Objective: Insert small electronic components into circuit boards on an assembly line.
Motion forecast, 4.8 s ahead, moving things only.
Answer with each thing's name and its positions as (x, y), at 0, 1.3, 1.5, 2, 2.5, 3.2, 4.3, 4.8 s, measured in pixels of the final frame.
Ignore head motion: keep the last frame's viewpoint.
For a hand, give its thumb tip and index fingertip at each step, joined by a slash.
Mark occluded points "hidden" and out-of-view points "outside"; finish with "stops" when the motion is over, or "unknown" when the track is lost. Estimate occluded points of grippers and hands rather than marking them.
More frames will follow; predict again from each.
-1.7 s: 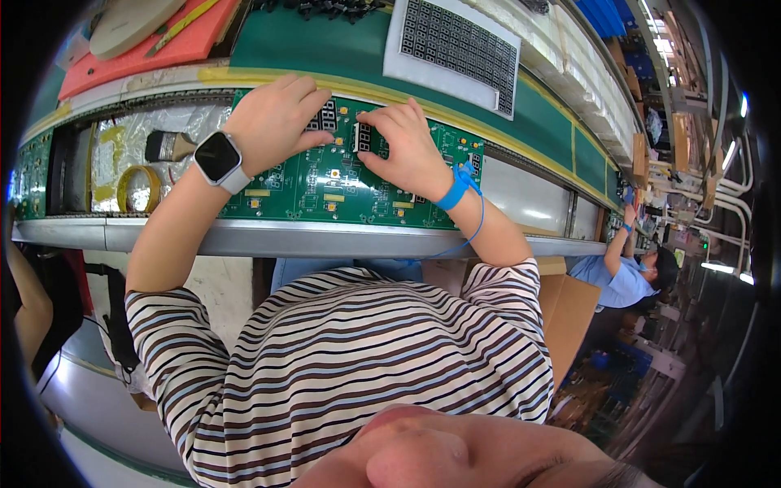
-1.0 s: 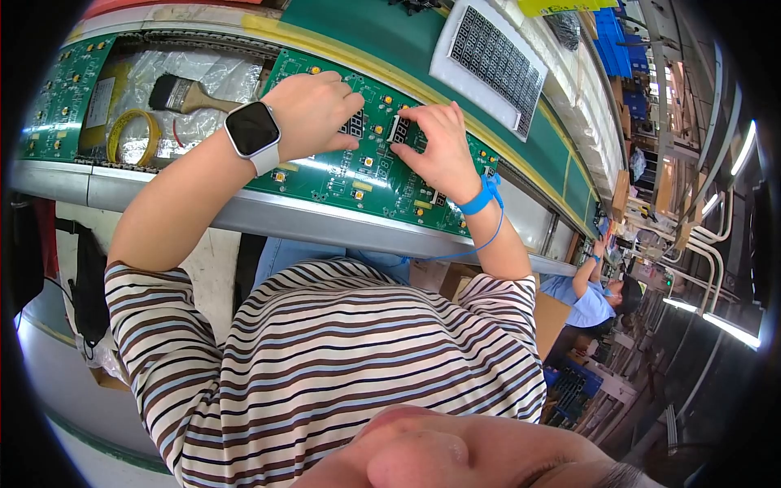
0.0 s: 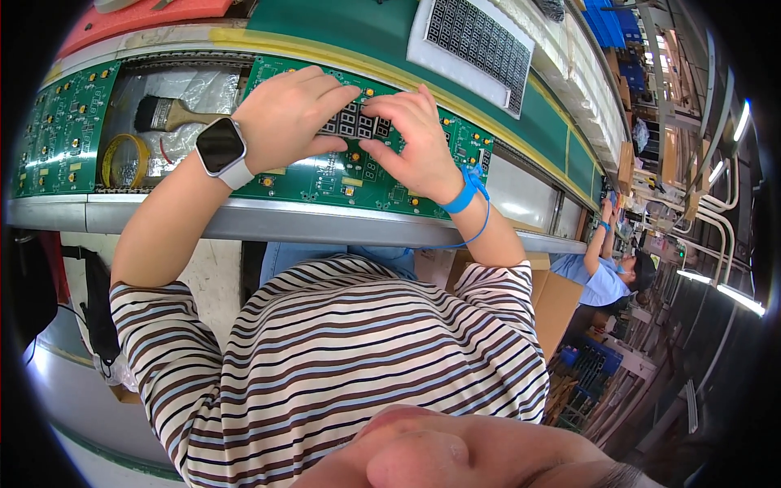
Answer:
seven-segment display: (365, 123) (379, 167) stops
left hand: (331, 146)/(358, 89) (324, 137)/(325, 104) (327, 132)/(327, 105) (320, 138)/(320, 108) stops
right hand: (366, 146)/(366, 114) (383, 185)/(387, 165) stops

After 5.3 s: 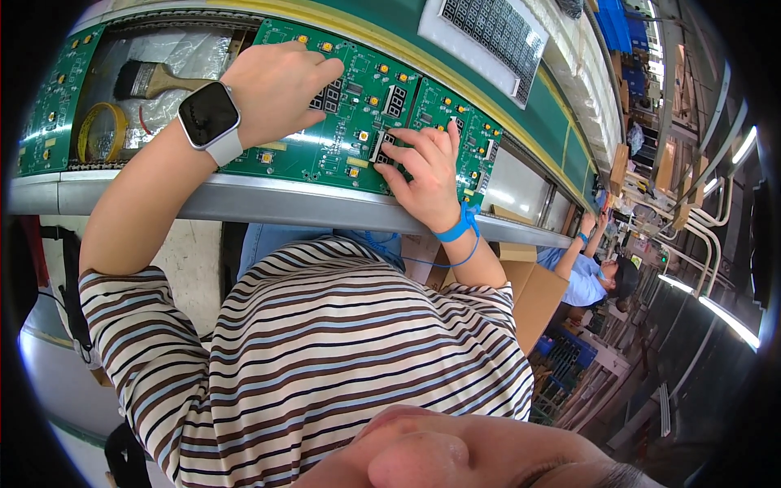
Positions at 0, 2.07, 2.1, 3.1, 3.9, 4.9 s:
bunch of seven-segment displays: (327, 95) (298, 49) (299, 50) (295, 57) (307, 68) (314, 74)
seven-segment display: hidden hidden hidden hidden (327, 72) (324, 132)
left hand: (312, 110)/(318, 76) (298, 72)/(297, 35) (300, 75)/(299, 38) (299, 72)/(298, 38) (319, 94)/(315, 50) (314, 87)/(322, 51)
right hand: (383, 167)/(384, 153) (337, 96)/(339, 72) (338, 98)/(340, 73) (345, 97)/(346, 75) (338, 93)/(335, 62) (338, 152)/(332, 112)

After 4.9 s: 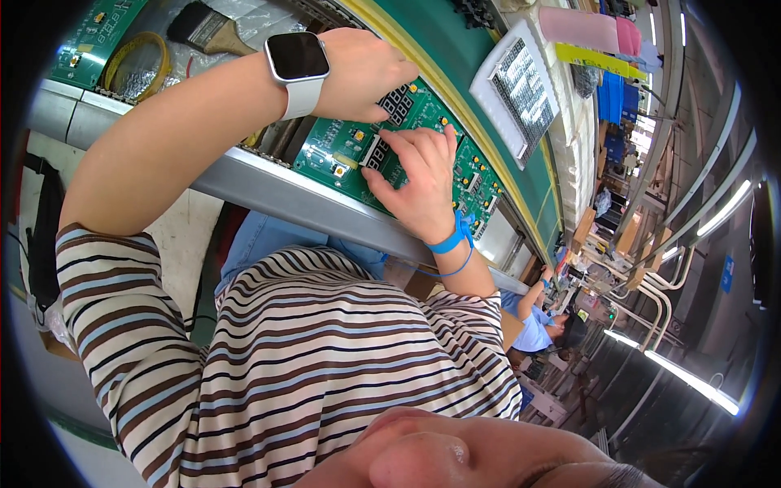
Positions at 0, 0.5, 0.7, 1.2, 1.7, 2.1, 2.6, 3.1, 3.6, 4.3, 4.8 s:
bunch of seven-segment displays: (390, 99) (391, 98) (391, 95) (427, 39) stops
small black component: hidden hidden hidden (457, 10) (431, 67) (402, 135) (399, 139) (398, 140) (404, 145) (404, 145) hidden
small black component: hidden hidden hidden hidden hidden hidden (375, 60) (345, 97) (342, 100) (349, 103) (349, 103)
small black component: hidden hidden hidden hidden hidden hidden hidden hidden (471, 23) (505, 87) (480, 199)
small black component: hidden hidden hidden hidden hidden hidden hidden hidden hidden outside (452, 146)
left hand: (372, 106)/(390, 76) (368, 107)/(390, 76) (359, 112)/(392, 74) (396, 54)/(414, 19) outside outside (359, 63)/(377, 53) (326, 99)/(345, 85) (323, 104)/(340, 90) outside (443, 152)/(456, 141)
right hand: (371, 172)/(382, 136) (370, 171)/(382, 135) (371, 178)/(382, 146) (443, 9)/(454, 8) (468, 92)/(465, 81) (389, 143)/(395, 127) (385, 145)/(393, 134) (387, 146)/(393, 135) (457, 30)/(465, 26) (497, 83)/(500, 76) (474, 206)/(478, 191)

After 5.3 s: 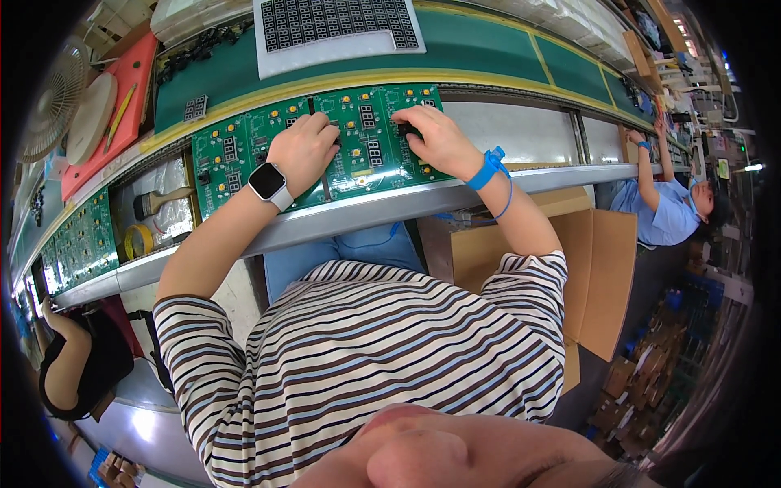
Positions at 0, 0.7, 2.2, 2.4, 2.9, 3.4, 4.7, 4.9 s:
bunch of seven-segment displays: (195, 107) (195, 107) (195, 107) (195, 107) (208, 103) (240, 143) (238, 157) (248, 160)
green circuit board: (256, 162) (253, 168) (526, 125) stops
green circuit board: (383, 140) (373, 137) (585, 139) (585, 139) (585, 139) hidden hidden hidden
green circuit board: (93, 240) (93, 240) (199, 183) (230, 170) (236, 174) stops
green circuit board: (63, 261) (63, 261) (122, 224) (144, 208) stops
left hand: (334, 147)/(334, 134) (262, 167)/(252, 147) (137, 251)/(112, 239) (160, 243)/(138, 223) (205, 119)/(205, 88) (244, 159)/(239, 130) (247, 165)/(242, 139) (262, 174)/(254, 125)
right hand: (411, 134)/(396, 119) (403, 134)/(385, 117) (470, 126)/(467, 111) (329, 111)/(321, 91) (217, 116)/(220, 92) (267, 155)/(249, 128) (298, 148)/(285, 125) (279, 162)/(264, 146)

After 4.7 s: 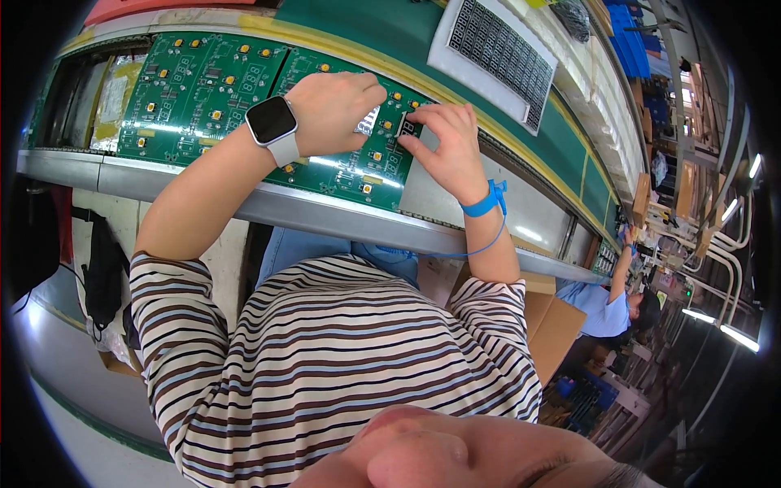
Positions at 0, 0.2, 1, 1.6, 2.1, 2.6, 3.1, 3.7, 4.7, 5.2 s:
bunch of seven-segment displays: (366, 121) (385, 135) (400, 168) stops
seven-segment display: hidden hidden hidden hidden (526, 112) (524, 106) (528, 107) (382, 75) (384, 103) (385, 104)
left hand: (356, 131)/(371, 102) (371, 151)/(402, 103) (371, 152)/(382, 121) (373, 156)/(385, 124) (370, 153)/(382, 120) (368, 149)/(379, 116) (369, 149)/(380, 117) (381, 100)/(406, 61) (344, 95)/(355, 56) (343, 92)/(348, 59)
right hand: (408, 146)/(413, 118) (399, 153)/(399, 131) (400, 183)/(403, 162) (404, 185)/(407, 163) (526, 110)/(543, 110) (520, 105)/(535, 110) (524, 104)/(536, 107) (382, 89)/(384, 63) (366, 123)/(373, 90) (369, 122)/(376, 90)

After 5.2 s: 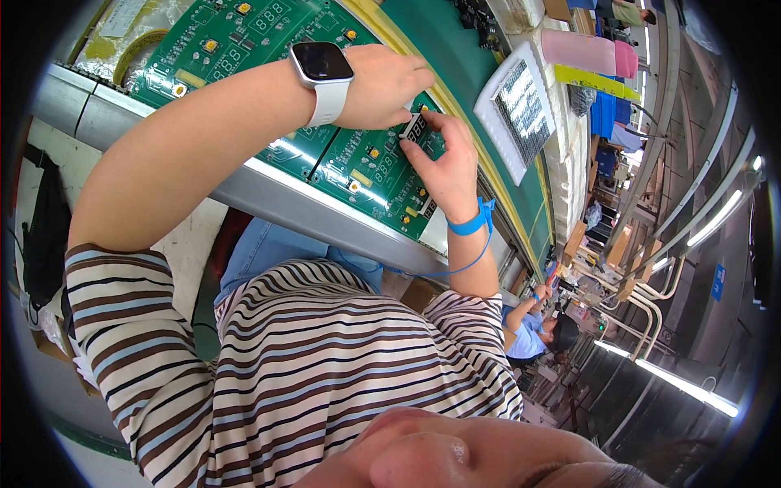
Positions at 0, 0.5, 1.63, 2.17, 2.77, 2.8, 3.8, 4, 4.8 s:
seven-segment display: hidden hidden (395, 175) (394, 176) (374, 160) (372, 159) (392, 183) stops
left hand: (401, 111)/(418, 81) (387, 119)/(412, 88) (385, 121)/(409, 108) (384, 119)/(409, 113) (371, 116)/(400, 115) (371, 117)/(399, 117) (481, 80)/(467, 57) (491, 90)/(497, 77) (492, 72)/(489, 75)
right hand: (406, 145)/(424, 118) (412, 145)/(426, 122) (394, 194)/(401, 158) (394, 197)/(400, 160) (386, 173)/(392, 154) (385, 171)/(392, 153) (477, 109)/(499, 90) (478, 109)/(505, 91) (482, 104)/(508, 88)

